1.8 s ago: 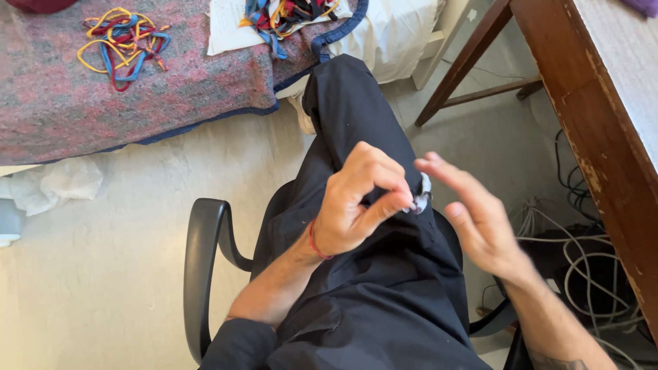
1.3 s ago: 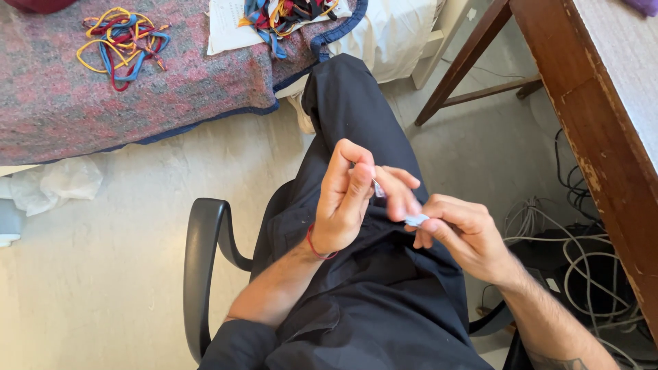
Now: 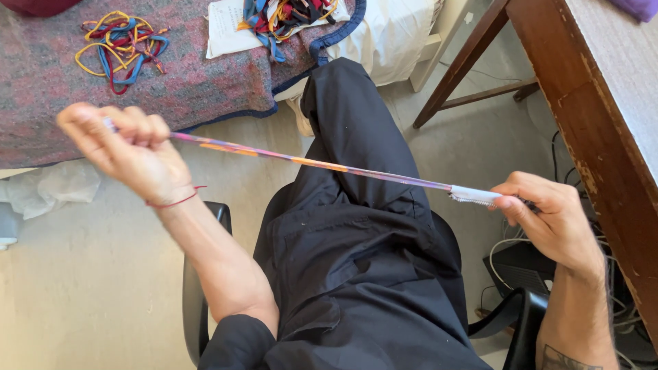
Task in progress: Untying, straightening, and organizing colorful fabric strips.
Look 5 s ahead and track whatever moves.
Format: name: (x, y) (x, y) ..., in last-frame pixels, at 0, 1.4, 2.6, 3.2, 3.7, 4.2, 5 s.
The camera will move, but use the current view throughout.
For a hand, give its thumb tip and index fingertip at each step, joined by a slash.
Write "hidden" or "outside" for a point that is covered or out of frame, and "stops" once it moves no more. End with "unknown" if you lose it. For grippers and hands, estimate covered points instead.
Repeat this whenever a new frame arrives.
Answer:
purple-orange patterned fabric strip with white reverse: (329, 166) (399, 190) (378, 171) (424, 168) (415, 178) (403, 187) (406, 181)
left hand: (83, 113)/(97, 119) (378, 152)/(356, 190) (281, 108)/(277, 145) (438, 180)/(415, 182) (421, 180)/(407, 184) (396, 163)/(384, 171) (400, 166)/(380, 172)
right hand: (497, 199)/(488, 202) (419, 214)/(413, 221) (499, 218)/(481, 207) (418, 213)/(433, 201) (420, 208)/(421, 210) (449, 219)/(454, 215) (458, 212)/(463, 209)

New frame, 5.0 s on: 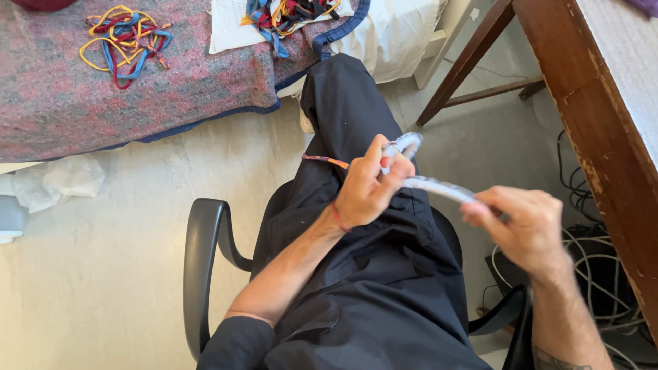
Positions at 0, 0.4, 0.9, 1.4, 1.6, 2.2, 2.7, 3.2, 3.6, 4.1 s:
purple-orange patterned fabric strip with white reverse: (409, 179) (418, 169) (416, 191) (419, 188) (409, 181) (360, 162) (347, 160) (389, 184) (426, 200) (407, 214)
left hand: (404, 163)/(384, 169) (403, 175)/(406, 185) (414, 199)/(404, 192) (410, 174)/(398, 189) (396, 161)/(378, 181) (256, 114)/(263, 145) (222, 109)/(234, 121) (349, 137)/(357, 130) (423, 187)/(405, 196) (418, 195)/(376, 212)
right hand: (462, 210)/(467, 207) (497, 204)/(511, 176) (442, 206)/(438, 212) (440, 201)/(442, 219) (444, 198)/(444, 218) (470, 197)/(477, 219) (483, 202)/(501, 225) (427, 210)/(425, 191) (418, 207)/(424, 188) (410, 225)/(426, 234)

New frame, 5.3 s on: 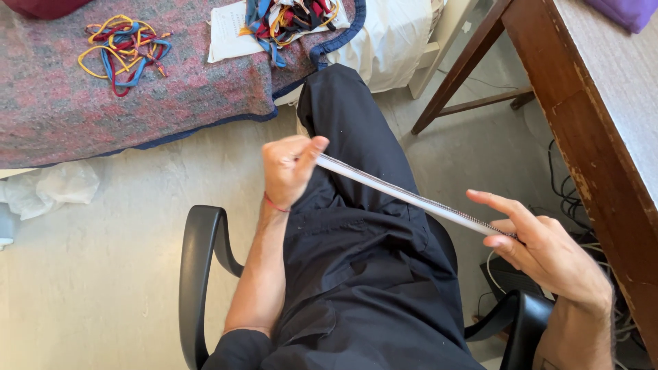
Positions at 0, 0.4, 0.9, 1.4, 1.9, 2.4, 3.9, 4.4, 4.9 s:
purple-orange patterned fabric strip with white reverse: (386, 188) (398, 206) (418, 225) (427, 231) (429, 243) (429, 244) (402, 195) (406, 208) (386, 207)
left hand: (324, 142)/(298, 170) (396, 195)/(400, 155) (435, 230)/(409, 230) (420, 221)/(389, 230) (421, 239)/(391, 234) (419, 239)/(389, 232) (411, 201)/(418, 181) (405, 203)/(392, 206) (367, 192)/(346, 197)
right hand: (488, 235)/(471, 192) (441, 227)/(423, 206) (426, 232)/(429, 231) (453, 248)/(466, 253) (468, 273)/(487, 268) (469, 270)/(460, 279) (431, 216)/(425, 173) (416, 222)/(408, 222) (424, 229)/(421, 248)

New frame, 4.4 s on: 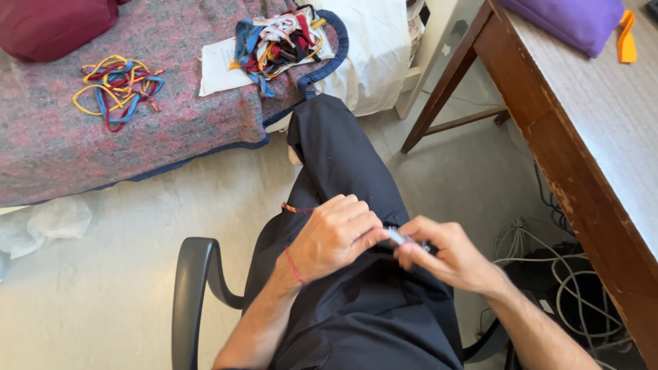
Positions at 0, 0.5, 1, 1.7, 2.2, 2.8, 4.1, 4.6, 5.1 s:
purple-orange patterned fabric strip with white reverse: (391, 234) (371, 235) (332, 211) (323, 198) (325, 204) (370, 200) (391, 239) (407, 240) (390, 235)
left hand: (389, 231)/(377, 233) (350, 223)/(331, 228) (235, 187)/(241, 190) (162, 151)/(180, 163) (145, 157)/(169, 160) (315, 168)/(316, 167) (352, 220)/(316, 235) (357, 217)/(322, 229) (378, 229)/(375, 236)
right hand: (402, 247)/(395, 248) (410, 253)/(410, 273) (447, 247)/(456, 264) (490, 256)/(502, 274) (510, 264)/(518, 282) (442, 237)/(440, 234) (457, 271)/(479, 276) (498, 285)/(498, 281) (430, 278)/(410, 237)

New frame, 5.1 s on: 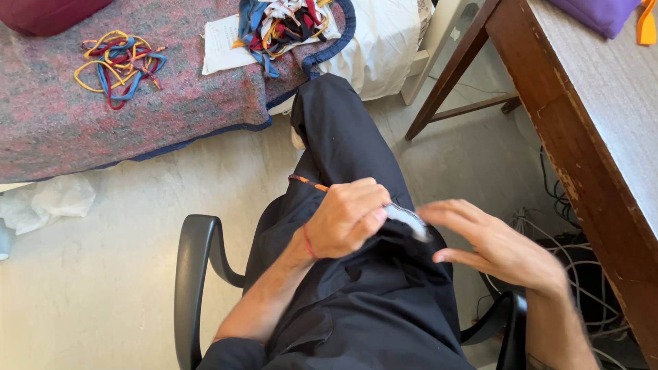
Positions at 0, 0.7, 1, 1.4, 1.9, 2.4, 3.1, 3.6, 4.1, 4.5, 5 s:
purple-orange patterned fabric strip with white reverse: (396, 214) (407, 228) (400, 227) (372, 210) (343, 204) (376, 196) (412, 222) (401, 214) (394, 208) (346, 214) (338, 209)
left hand: (384, 208)/(380, 215) (409, 228)/(393, 228) (388, 220)/(363, 228) (324, 190)/(314, 204) (210, 163)/(221, 185) (320, 185)/(316, 189) (413, 226)/(401, 229) (389, 212)/(380, 213) (361, 203)/(357, 205) (423, 225)/(423, 226) (416, 221)/(399, 234)
right hand: (434, 260)/(415, 218) (415, 235)/(410, 254) (429, 235)/(426, 253) (449, 237)/(452, 245) (487, 247)/(491, 267) (462, 234)/(467, 249) (419, 232)/(414, 217) (442, 225)/(441, 220) (473, 223)/(474, 216) (433, 227)/(431, 218) (422, 227)/(421, 216)

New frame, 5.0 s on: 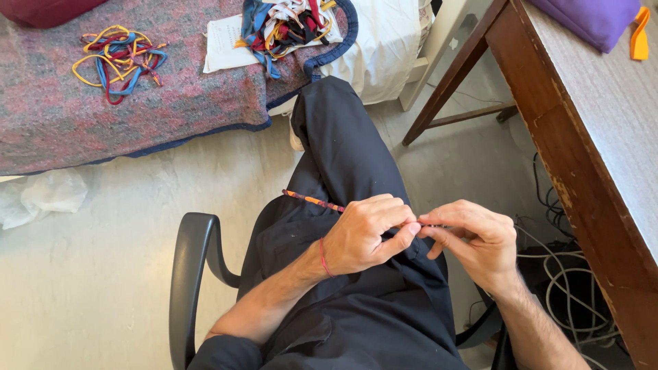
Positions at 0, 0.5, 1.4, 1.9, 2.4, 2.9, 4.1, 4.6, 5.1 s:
purple-orange patterned fabric strip with white reverse: (341, 210) (408, 223) (382, 219) (384, 219) (381, 220) (434, 141) (295, 186) (338, 217) (385, 225)
left hand: (418, 223)/(401, 236) (404, 220)/(386, 237) (410, 216)/(406, 224) (409, 217)/(405, 223) (410, 214)/(411, 217) (428, 153)/(427, 148) outside (255, 154)/(238, 146) (368, 218)/(369, 226)
right hand: (424, 229)/(423, 218) (437, 234)/(434, 223) (433, 232)/(433, 220) (441, 235)/(442, 197) (455, 216)/(455, 205) (385, 184)/(373, 148) (439, 244)/(426, 255) (403, 232)/(392, 243) (402, 232)/(397, 248)

